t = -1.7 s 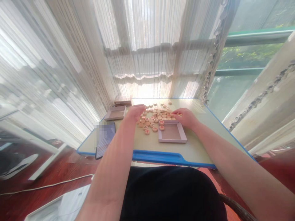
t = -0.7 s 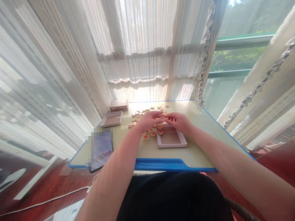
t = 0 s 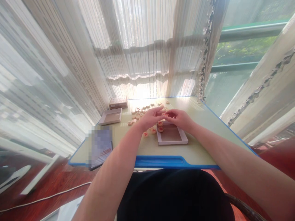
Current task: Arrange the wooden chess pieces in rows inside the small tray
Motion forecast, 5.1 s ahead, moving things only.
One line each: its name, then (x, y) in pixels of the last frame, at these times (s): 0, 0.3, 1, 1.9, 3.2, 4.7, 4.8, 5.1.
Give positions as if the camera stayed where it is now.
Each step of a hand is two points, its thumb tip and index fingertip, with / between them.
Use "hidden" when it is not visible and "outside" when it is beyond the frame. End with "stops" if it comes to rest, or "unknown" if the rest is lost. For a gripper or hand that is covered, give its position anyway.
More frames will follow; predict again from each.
round wooden chess piece with red character: (165, 115) (165, 116) (170, 139) (168, 139) (169, 133) (165, 129) (165, 129) hidden
left hand: (167, 117)/(165, 107) (165, 117)/(165, 117) (159, 123)/(160, 122) (159, 123)/(160, 122) (157, 121)/(159, 120) (153, 118)/(156, 118) (149, 116)/(153, 116) (144, 117)/(146, 113)
right hand: (164, 118)/(165, 116) (166, 118)/(166, 118) (166, 126)/(164, 127) (169, 139)/(168, 138) (170, 134)/(169, 133) (164, 131)/(164, 130) (164, 131)/(165, 130) (175, 112)/(173, 111)

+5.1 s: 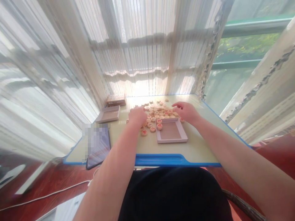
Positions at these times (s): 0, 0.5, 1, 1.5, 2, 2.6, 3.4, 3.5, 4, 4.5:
left hand: (143, 115)/(144, 111) (141, 111)/(137, 108) unknown
right hand: (175, 110)/(172, 108) (180, 108)/(177, 109) (175, 109)/(171, 109) (175, 112)/(173, 112) (173, 115)/(173, 114) (176, 114)/(174, 112) (173, 115)/(175, 116) (173, 115)/(174, 116) (172, 117)/(176, 118) (173, 118)/(175, 119)

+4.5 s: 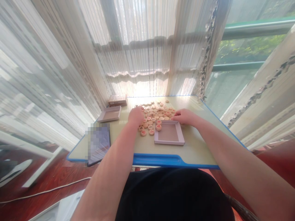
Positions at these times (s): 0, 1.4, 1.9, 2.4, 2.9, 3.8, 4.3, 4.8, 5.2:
left hand: (140, 113)/(143, 110) (152, 117)/(157, 118) (154, 115)/(154, 115) (155, 116)/(154, 115) (155, 116)/(153, 115) (156, 115)/(154, 115) (156, 115)/(156, 115) (153, 111)/(152, 116) (154, 115)/(157, 114)
right hand: (172, 119)/(174, 121) (174, 117)/(169, 116) (174, 116)/(170, 116) (170, 118)/(171, 116) (172, 116)/(172, 116) (165, 115)/(164, 121) (168, 116)/(170, 118) (169, 117)/(171, 116) (169, 113)/(172, 119)

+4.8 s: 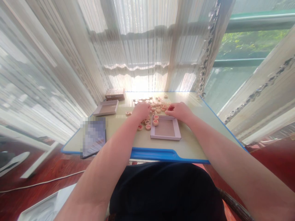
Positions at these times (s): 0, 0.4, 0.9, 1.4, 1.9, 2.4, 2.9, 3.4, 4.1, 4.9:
left hand: (151, 107)/(150, 111) (152, 111)/(155, 109) (155, 111)/(154, 111) (151, 107)/(151, 108) (150, 107)/(150, 106) (151, 109)/(151, 107) (153, 109)/(159, 107) (157, 109)/(159, 111) (154, 110)/(154, 110) (148, 108)/(148, 110)
right hand: (167, 112)/(169, 112) (167, 109)/(170, 114) (162, 109)/(161, 111) (161, 113)/(159, 113) (162, 112)/(161, 112) (163, 113)/(162, 108) (166, 110)/(164, 109) (167, 107)/(165, 107) (160, 104)/(159, 105) (159, 108)/(159, 108)

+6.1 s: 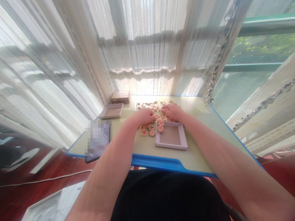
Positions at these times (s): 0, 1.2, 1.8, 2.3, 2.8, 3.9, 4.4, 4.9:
left hand: (153, 118)/(151, 121) (156, 113)/(157, 111) (153, 113)/(158, 113) (152, 111)/(156, 112) (152, 112)/(155, 114) (156, 114)/(159, 116) (156, 119)/(157, 120) (157, 120)/(158, 123)
right hand: (164, 109)/(162, 109) (164, 111)/(159, 109) (164, 112)/(163, 110) (167, 112)/(163, 111) (171, 124)/(169, 123) (171, 109)/(171, 112) stops

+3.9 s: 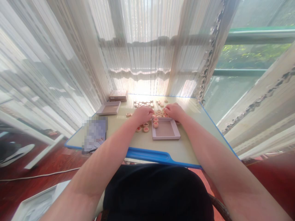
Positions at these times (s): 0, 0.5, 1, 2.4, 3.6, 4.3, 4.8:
left hand: (151, 113)/(154, 114) (150, 117)/(151, 118) (151, 119)/(152, 121) (157, 109)/(156, 111) (161, 113)/(163, 109) (161, 114)/(164, 111) (161, 115)/(163, 113)
right hand: (165, 109)/(166, 112) (166, 111)/(164, 109) (166, 111)/(165, 111) (164, 110)/(164, 108) (162, 114)/(164, 109) stops

